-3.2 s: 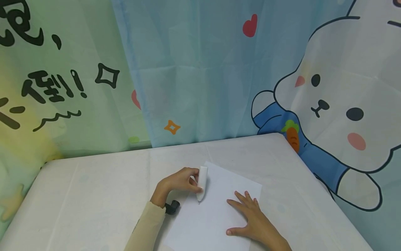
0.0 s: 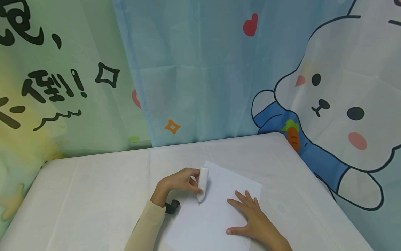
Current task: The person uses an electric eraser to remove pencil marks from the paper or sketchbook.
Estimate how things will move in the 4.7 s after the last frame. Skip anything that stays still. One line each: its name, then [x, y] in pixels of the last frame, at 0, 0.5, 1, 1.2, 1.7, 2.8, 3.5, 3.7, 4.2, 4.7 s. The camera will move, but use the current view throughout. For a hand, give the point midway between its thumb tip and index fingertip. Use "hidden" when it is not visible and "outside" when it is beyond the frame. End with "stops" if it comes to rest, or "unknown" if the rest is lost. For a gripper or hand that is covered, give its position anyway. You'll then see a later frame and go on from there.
white electric eraser: [203, 185] [203, 182] [202, 177] [201, 175] [200, 171] [200, 178] [200, 183] [200, 180] [186, 173] [178, 183]
left hand: [215, 184] [215, 181] [215, 177] [216, 175] [215, 170] [214, 176] [213, 182] [212, 180] [202, 174] [191, 183]

